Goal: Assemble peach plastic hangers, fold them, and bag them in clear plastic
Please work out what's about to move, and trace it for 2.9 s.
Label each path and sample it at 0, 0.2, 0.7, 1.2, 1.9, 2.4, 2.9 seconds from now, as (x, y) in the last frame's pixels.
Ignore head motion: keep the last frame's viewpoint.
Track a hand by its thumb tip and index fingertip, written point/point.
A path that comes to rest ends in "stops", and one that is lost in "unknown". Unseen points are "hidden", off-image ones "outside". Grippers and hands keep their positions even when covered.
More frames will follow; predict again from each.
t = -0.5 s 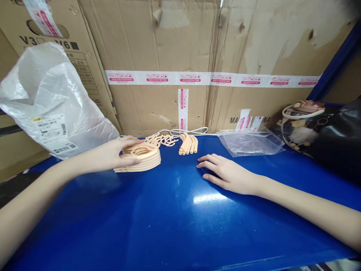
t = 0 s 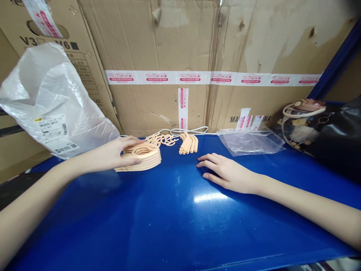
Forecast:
left hand: (142, 158)/(145, 142) (143, 158)/(145, 141) (138, 149)/(140, 136) (122, 151)/(125, 146) (125, 149)/(128, 146) stops

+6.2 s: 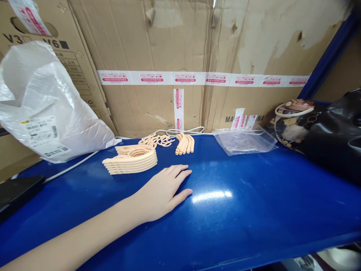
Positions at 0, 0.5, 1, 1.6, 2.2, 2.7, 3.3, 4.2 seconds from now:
curved peach hanger arm: hidden hidden hidden (188, 142) (194, 145) (201, 163) (183, 184) (182, 180)
curved peach hanger arm: hidden hidden hidden (191, 141) (198, 144) (203, 160) (183, 180) (182, 176)

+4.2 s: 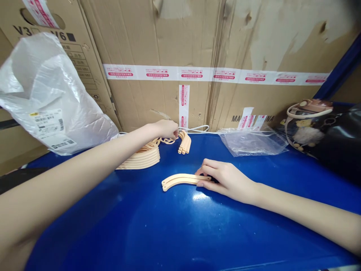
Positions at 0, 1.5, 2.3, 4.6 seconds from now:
curved peach hanger arm: (184, 181) (185, 188) stops
peach plastic hanger hook: hidden (175, 162) (171, 169) (171, 169)
left hand: (176, 139)/(176, 136) (178, 172)/(174, 174) (161, 130)/(148, 133) (157, 130)/(155, 131)
right hand: (199, 184)/(197, 180) (199, 194)/(199, 186) stops

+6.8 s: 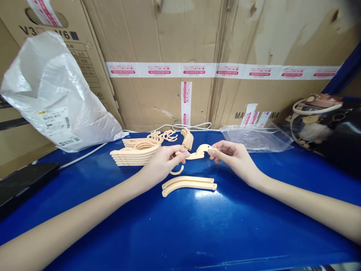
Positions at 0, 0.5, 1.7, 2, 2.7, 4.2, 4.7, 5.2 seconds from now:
curved peach hanger arm: (188, 184) (188, 184) (188, 184) (188, 184) (207, 186) (193, 182) (169, 158) (153, 169)
peach plastic hanger hook: (176, 172) hidden (176, 170) (176, 168) hidden (195, 150) (196, 150) (193, 154)
peach folding hanger connector piece: (198, 153) (198, 161) (199, 162) (198, 162) (192, 163) stops
left hand: (190, 154)/(186, 163) (190, 163)/(192, 164) (175, 170)/(169, 174) (171, 169)/(169, 174) (197, 192)/(204, 190) (183, 177)/(176, 176) (173, 162)/(164, 174) (172, 182)/(164, 180)
right hand: (209, 151)/(209, 154) (207, 156)/(203, 155) (209, 152)/(205, 152) (205, 166)/(205, 169) (202, 175)/(189, 164) (195, 155)/(199, 161) (195, 154)/(198, 161) (193, 157)/(191, 157)

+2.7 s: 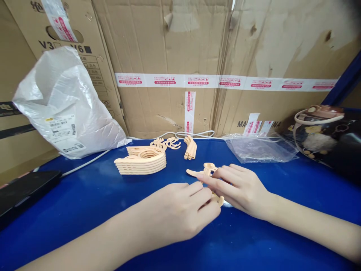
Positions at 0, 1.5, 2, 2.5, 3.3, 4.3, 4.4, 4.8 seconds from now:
curved peach hanger arm: (215, 199) (201, 194) (176, 168) (159, 179) (173, 183) (179, 184) stops
left hand: (209, 207)/(215, 204) (192, 190)/(185, 188) (182, 173)/(172, 186) (180, 194)/(171, 192) (181, 184)/(175, 192) (188, 189)/(194, 186) stops
right hand: (212, 188)/(197, 176) (204, 166)/(207, 172) (204, 164)/(206, 172) (201, 168)/(198, 167) (203, 169)/(206, 167) (205, 172)/(204, 161) (205, 172)/(203, 162) (205, 174)/(205, 164)

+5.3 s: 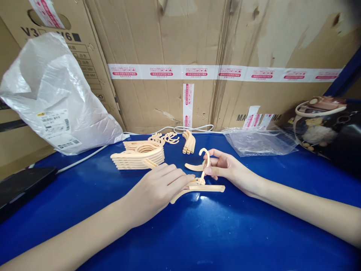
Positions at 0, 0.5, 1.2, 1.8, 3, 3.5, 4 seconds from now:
curved peach hanger arm: (175, 178) (173, 177) (172, 179) (172, 178) (169, 190) (160, 194) (158, 198)
curved peach hanger arm: (198, 188) (198, 188) (198, 188) (198, 188) (197, 187) (207, 178) (207, 178)
peach plastic hanger hook: (206, 162) (208, 161) (206, 160) (206, 161) (187, 154) (177, 154) (179, 156)
left hand: (187, 186)/(193, 181) (186, 186)/(191, 182) (186, 184)/(194, 177) (187, 186)/(192, 176) (189, 169)/(189, 181) (184, 165)/(189, 162) (186, 169)/(190, 166)
right hand: (204, 170)/(205, 161) (205, 169)/(208, 156) (204, 166)/(204, 151) (203, 165)/(202, 151) (200, 185)/(195, 188) (202, 181)/(201, 182) (202, 183)/(204, 180)

